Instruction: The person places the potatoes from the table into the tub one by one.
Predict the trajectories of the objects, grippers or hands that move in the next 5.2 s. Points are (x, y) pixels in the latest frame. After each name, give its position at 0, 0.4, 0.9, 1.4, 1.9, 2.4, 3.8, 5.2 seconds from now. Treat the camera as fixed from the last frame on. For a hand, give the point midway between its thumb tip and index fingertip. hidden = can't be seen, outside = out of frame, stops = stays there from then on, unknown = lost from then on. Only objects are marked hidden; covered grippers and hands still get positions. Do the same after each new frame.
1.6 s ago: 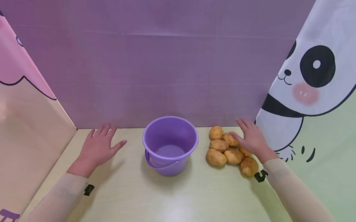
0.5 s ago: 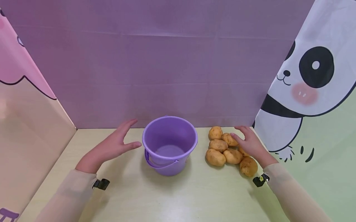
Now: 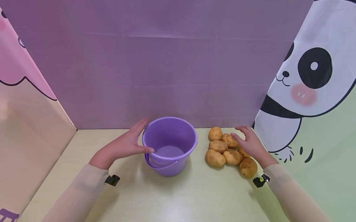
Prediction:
yellow-brown potato: (244, 151) (244, 151) (244, 151) (244, 151) (244, 151) (245, 149) (248, 143) (226, 128)
right hand: (226, 130) (227, 131) (228, 134) (232, 137) (234, 140) (234, 141) (236, 138) (215, 125)

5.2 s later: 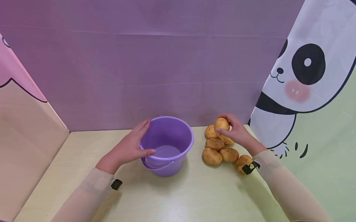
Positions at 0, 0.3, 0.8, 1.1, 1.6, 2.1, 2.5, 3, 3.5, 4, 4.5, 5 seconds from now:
yellow-brown potato: (222, 126) (217, 124) (208, 122) (202, 121) (192, 121) (184, 123) (176, 125) (168, 126) (164, 128) (162, 130) (162, 131) (162, 154)
right hand: (211, 123) (206, 121) (198, 119) (191, 118) (183, 118) (174, 120) (167, 122) (160, 124) (156, 125) (155, 128) (154, 129) (155, 126)

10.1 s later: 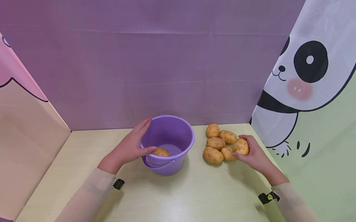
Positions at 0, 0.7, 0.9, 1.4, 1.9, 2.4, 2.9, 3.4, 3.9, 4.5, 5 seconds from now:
round speckled potato: (241, 148) (229, 140) (225, 139) (215, 136) (208, 131) (199, 128) (189, 126) (181, 125) (173, 126) (168, 125) (167, 125)
right hand: (229, 144) (217, 138) (212, 137) (203, 134) (197, 130) (188, 128) (179, 126) (170, 125) (164, 127) (159, 126) (158, 126)

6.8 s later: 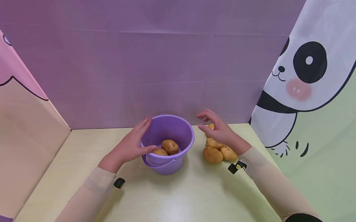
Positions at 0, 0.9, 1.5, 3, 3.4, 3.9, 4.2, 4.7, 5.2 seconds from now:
right hand: (192, 122) (204, 137) (202, 148) (200, 154) (200, 155) (199, 154) (199, 154) (199, 151) (199, 149)

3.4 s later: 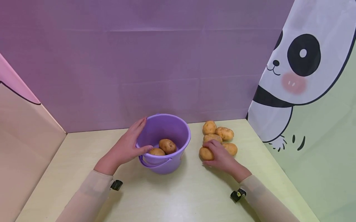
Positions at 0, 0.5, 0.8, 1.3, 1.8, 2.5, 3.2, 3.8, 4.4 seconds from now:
large oval potato: (207, 154) (208, 154) (207, 153) (207, 151) (207, 148) (207, 143) (208, 136) (205, 132) (196, 127)
right hand: (197, 153) (197, 153) (196, 152) (196, 150) (196, 148) (196, 143) (196, 136) (194, 131) (185, 127)

